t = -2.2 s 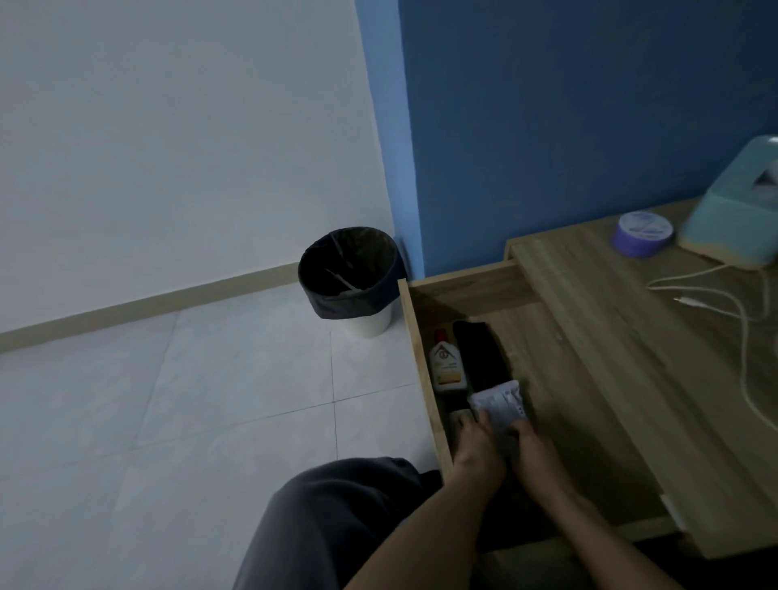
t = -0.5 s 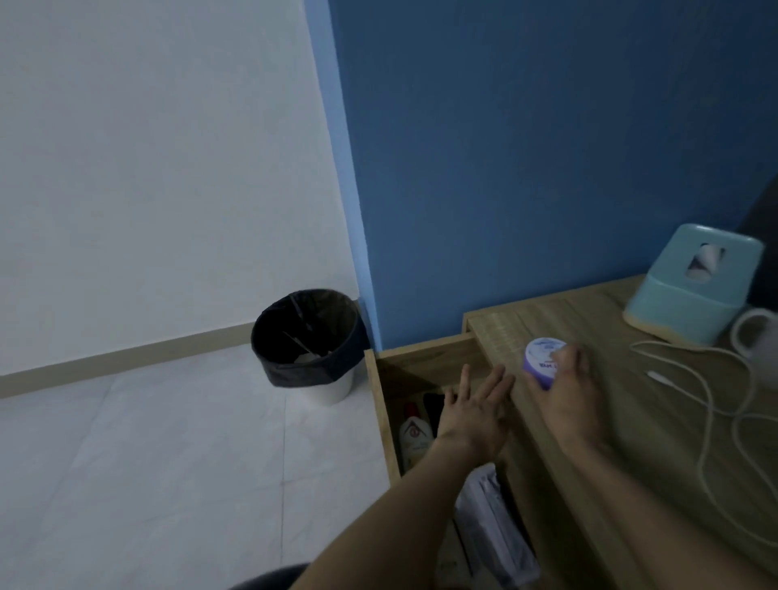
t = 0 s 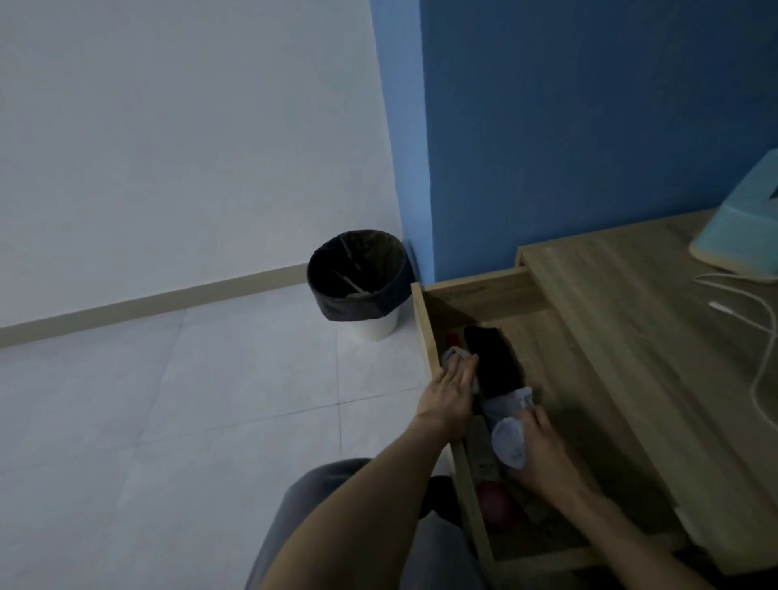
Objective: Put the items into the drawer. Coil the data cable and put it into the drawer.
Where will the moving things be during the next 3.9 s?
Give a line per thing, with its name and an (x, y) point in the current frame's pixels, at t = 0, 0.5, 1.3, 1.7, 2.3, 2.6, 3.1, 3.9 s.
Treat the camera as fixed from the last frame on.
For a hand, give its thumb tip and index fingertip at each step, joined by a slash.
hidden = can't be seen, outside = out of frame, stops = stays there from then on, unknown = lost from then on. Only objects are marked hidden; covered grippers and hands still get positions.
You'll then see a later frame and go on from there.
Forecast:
small round purple jar: (509, 443) (490, 456) hidden hidden hidden hidden hidden hidden
white data cable: (763, 319) (763, 319) (763, 319) (763, 319) outside outside hidden hidden
left hand: (471, 392)/(471, 345) (485, 393)/(479, 339) (668, 416)/(665, 366) (665, 414)/(664, 362) (736, 396)/(673, 320) outside unknown
right hand: (569, 418)/(573, 404) (488, 427)/(504, 388) (719, 420)/(706, 406) (704, 422)/(689, 407) outside outside unknown

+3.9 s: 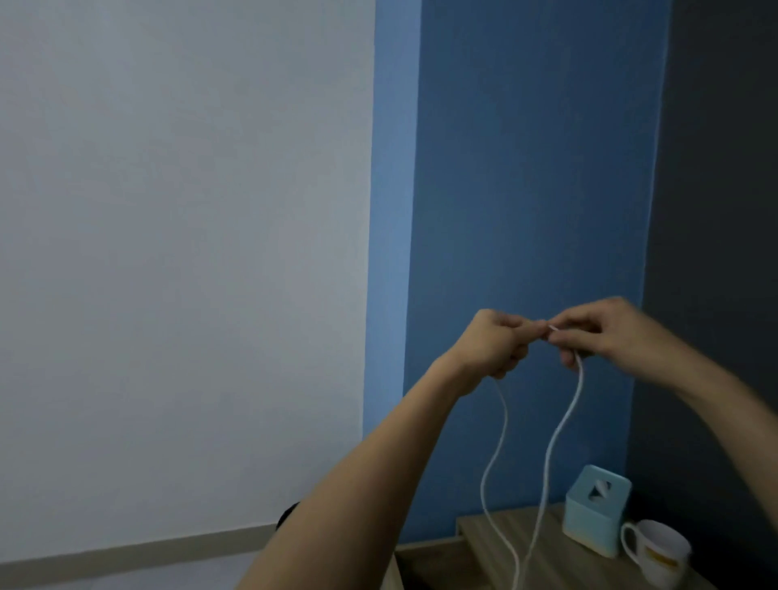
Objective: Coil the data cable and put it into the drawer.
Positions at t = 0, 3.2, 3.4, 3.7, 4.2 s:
white data cable: (559, 347) (515, 350) (492, 338) (481, 347) (508, 355)
left hand: (540, 322)/(548, 343) (538, 336)/(581, 294) (510, 326)/(544, 271) (489, 318)/(512, 271) (515, 343)/(544, 375)

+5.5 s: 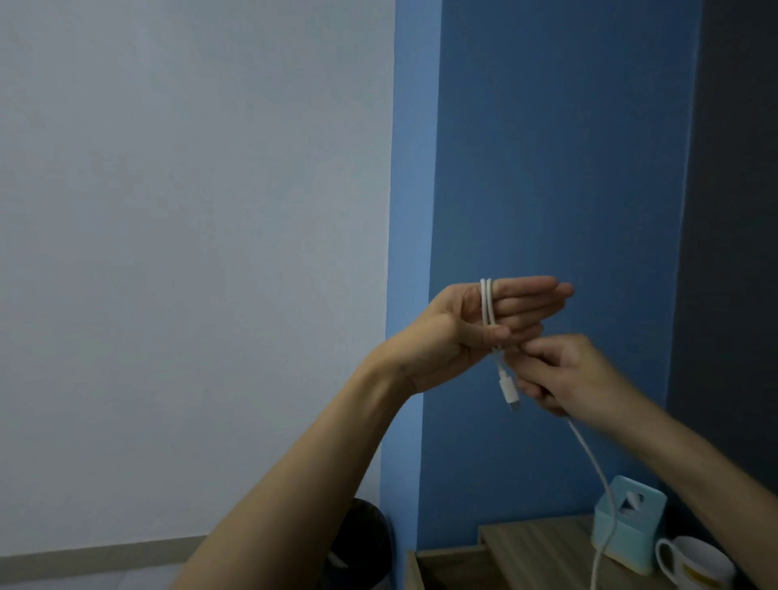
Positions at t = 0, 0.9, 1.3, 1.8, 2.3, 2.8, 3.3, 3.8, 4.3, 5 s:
white data cable: (492, 328) (524, 349) (530, 343) (476, 334) (493, 362) (493, 340) (461, 337) (484, 366) (465, 332) (483, 373)
left hand: (505, 347)/(547, 288) (534, 357)/(570, 372) (542, 363)/(594, 330) (487, 349)/(518, 302) (508, 382)/(551, 376) (512, 356)/(550, 318) (484, 355)/(511, 313) (505, 377)/(543, 369) (484, 348)/(510, 306) (498, 410)/(539, 388)
right hand: (503, 362)/(514, 391) (538, 335)/(558, 336) (524, 346)/(529, 341) (487, 402)/(502, 421) (508, 319)/(516, 323) unknown

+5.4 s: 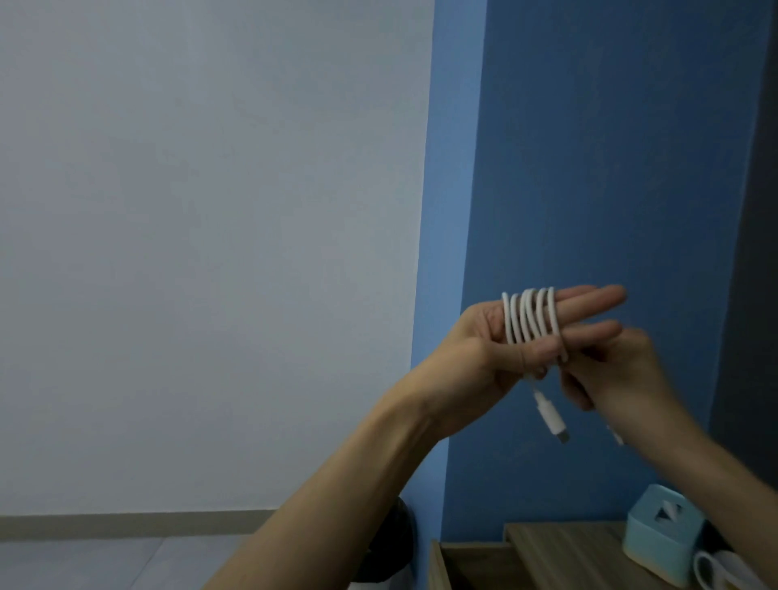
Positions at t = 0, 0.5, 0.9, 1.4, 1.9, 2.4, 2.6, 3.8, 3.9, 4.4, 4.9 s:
white data cable: (531, 320) (553, 336) (535, 346) (545, 343) (561, 326) (530, 344) (520, 350) (510, 354) (511, 351) (517, 348) (518, 354)
left hand: (556, 348)/(593, 293) (566, 368)/(594, 356) (555, 324)/(577, 363) (542, 312)/(543, 332) (540, 347)/(537, 331) (515, 330)/(522, 333) (481, 332)/(499, 328) (510, 317)/(519, 329) (512, 315)/(520, 320) (502, 316)/(525, 316) (504, 319)/(522, 320)
right hand: (542, 338)/(555, 376) (609, 306)/(524, 293) (580, 324)/(559, 353) (558, 325)/(567, 355) (580, 294)/(578, 339) (556, 324)/(545, 364) (540, 338)/(532, 374) (557, 359)/(569, 389) (585, 359)/(572, 384) (567, 338)/(549, 348) (552, 321)/(532, 332)

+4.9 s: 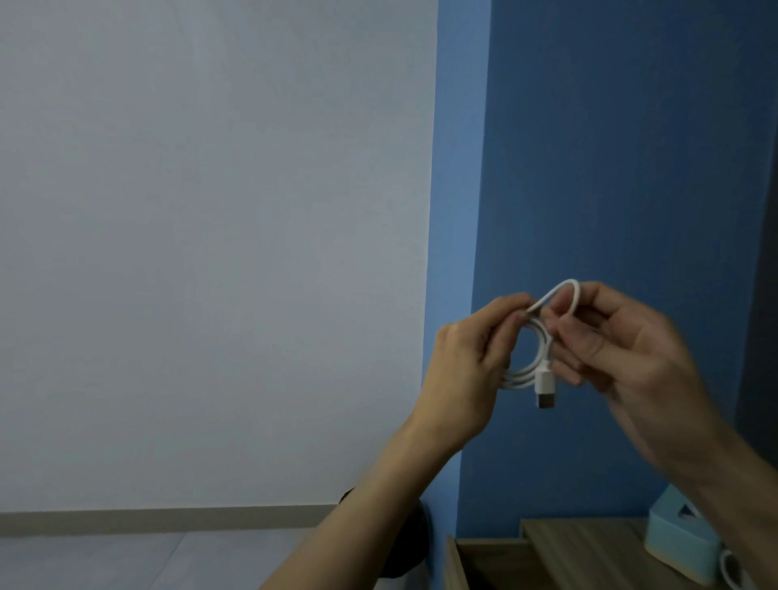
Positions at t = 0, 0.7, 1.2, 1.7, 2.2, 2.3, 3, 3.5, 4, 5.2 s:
white data cable: (531, 346) (535, 336) (527, 333) (518, 322) (471, 327) (478, 329) (503, 332) (508, 346) (533, 354) (517, 335)
left hand: (516, 310)/(536, 311) (522, 309)/(537, 304) (508, 300)/(532, 305) (494, 281)/(525, 285) (459, 291)/(481, 293) (466, 300)/(484, 299) (480, 291)/(513, 291) (512, 309)/(523, 321) (544, 324)/(537, 338) (506, 337)/(504, 333)
right hand: (567, 310)/(546, 323) (603, 292)/(569, 320) (515, 371)/(527, 315) (508, 380)/(493, 342) (613, 389)/(566, 361) (629, 377)/(571, 326) (503, 398)/(477, 359) (568, 329)/(557, 318) (549, 324)/(557, 331) (565, 351)/(513, 340)

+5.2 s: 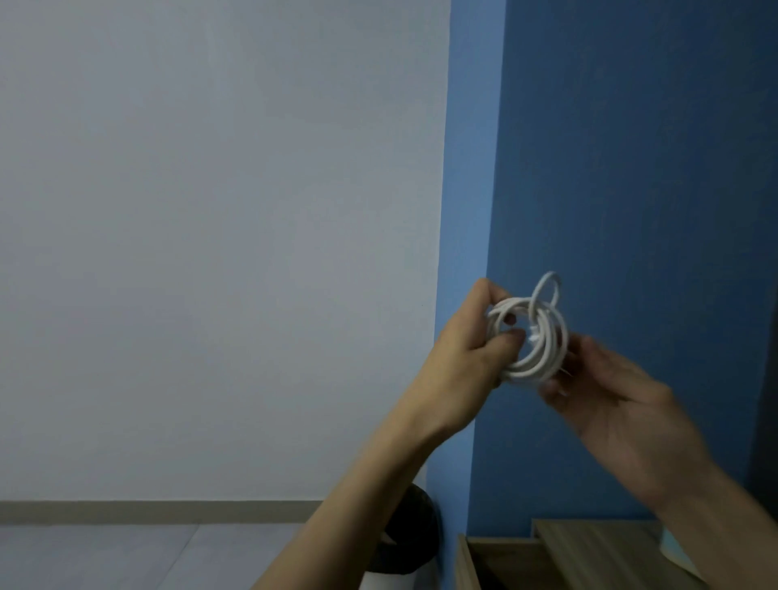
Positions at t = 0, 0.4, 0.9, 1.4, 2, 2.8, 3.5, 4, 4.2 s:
white data cable: (531, 337) (535, 351) (534, 357) (465, 343) (511, 366) (554, 370) (551, 378) (542, 380) (546, 387)
left hand: (519, 339)/(518, 335) (510, 336)/(508, 337) (524, 358)/(515, 348) (469, 304)/(460, 328) (505, 323)/(508, 353) (490, 419)/(508, 384) (537, 381)/(534, 357) (533, 380)/(533, 368) (526, 383)/(528, 377)
right hand: (582, 354)/(527, 342) (570, 371)/(529, 347) (568, 389)/(524, 356) (558, 405)/(547, 403) (508, 379)/(514, 365) (548, 348)/(553, 320) (558, 357)/(542, 338) (535, 392)/(542, 379) (528, 394)/(539, 390)

